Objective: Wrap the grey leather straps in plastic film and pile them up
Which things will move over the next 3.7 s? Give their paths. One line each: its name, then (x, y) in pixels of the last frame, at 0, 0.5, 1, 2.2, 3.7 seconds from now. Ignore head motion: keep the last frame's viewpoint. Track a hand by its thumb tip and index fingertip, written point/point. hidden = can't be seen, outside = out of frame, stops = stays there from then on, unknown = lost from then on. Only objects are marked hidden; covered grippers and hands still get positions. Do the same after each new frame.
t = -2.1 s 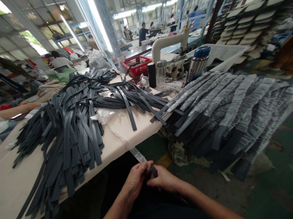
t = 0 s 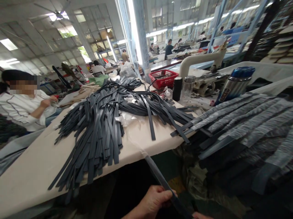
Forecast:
grey leather strap: (173, 198) (179, 196) (184, 203) (187, 206) (191, 212)
clear plastic film sleeve: (149, 161) (167, 158) (177, 189) outside outside
left hand: (174, 191)/(177, 195) outside (178, 186)/(178, 193) (168, 174)/(169, 176) (171, 174)/(171, 177)

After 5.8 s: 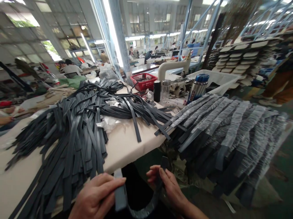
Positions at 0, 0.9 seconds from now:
grey leather strap: (143, 214) (151, 188)
clear plastic film sleeve: (143, 214) (151, 197)
right hand: (160, 167)/(151, 169) (150, 159)/(142, 165)

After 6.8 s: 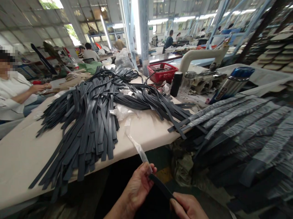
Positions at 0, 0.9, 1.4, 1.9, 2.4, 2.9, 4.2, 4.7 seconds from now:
grey leather strap: (170, 196) (168, 195) (173, 196) (173, 194) (176, 188) (174, 196) (179, 200) (179, 199)
clear plastic film sleeve: (136, 145) (139, 153) (169, 155) (167, 180) (167, 178) (174, 199) (187, 215) (186, 213)
left hand: (148, 164)/(148, 165) (156, 175)/(158, 176) (173, 217)/outside (166, 176)/(166, 180) (157, 166)/(158, 167) (161, 169)/(161, 171) (163, 167)/(164, 169) (159, 165)/(161, 165)

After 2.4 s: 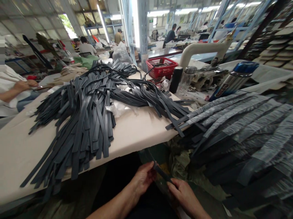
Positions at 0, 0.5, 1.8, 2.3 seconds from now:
grey leather strap: (172, 184) (170, 193) (174, 196) (175, 195)
clear plastic film sleeve: (164, 175) (170, 196) (182, 211) (182, 210)
left hand: (154, 163)/(155, 164) (158, 166)/(158, 168) (160, 164)/(161, 166) (156, 162)/(158, 162)
right hand: (167, 182)/(171, 194) (164, 180)/(166, 191) (165, 173)/(166, 185) (165, 177)/(163, 173)

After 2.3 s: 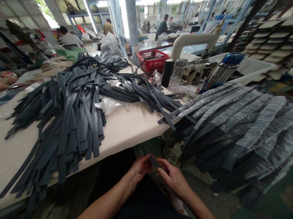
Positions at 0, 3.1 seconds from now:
grey leather strap: (168, 186) (173, 182)
clear plastic film sleeve: (174, 198) (175, 190)
right hand: (158, 169)/(156, 166) (171, 157)/(162, 157)

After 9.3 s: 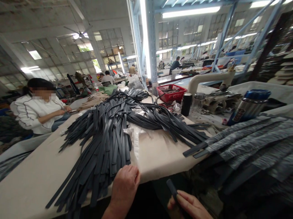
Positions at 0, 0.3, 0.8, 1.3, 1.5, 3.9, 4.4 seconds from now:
grey leather strap: hidden (169, 201) (167, 186) (175, 193) (184, 191) outside outside
clear plastic film sleeve: (136, 148) (138, 149) (142, 150) (144, 150) (146, 153) outside outside
left hand: (136, 172)/(136, 178) (135, 179)/(138, 185) (141, 187)/(139, 175) (154, 171)/(157, 178) (159, 179)/(159, 185) outside (193, 214)/outside

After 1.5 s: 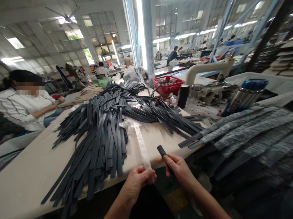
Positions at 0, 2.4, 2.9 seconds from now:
grey leather strap: (179, 179) outside outside
clear plastic film sleeve: (142, 146) (199, 212) (196, 217)
left hand: (155, 170)/(155, 175) outside (186, 198)/(190, 203)

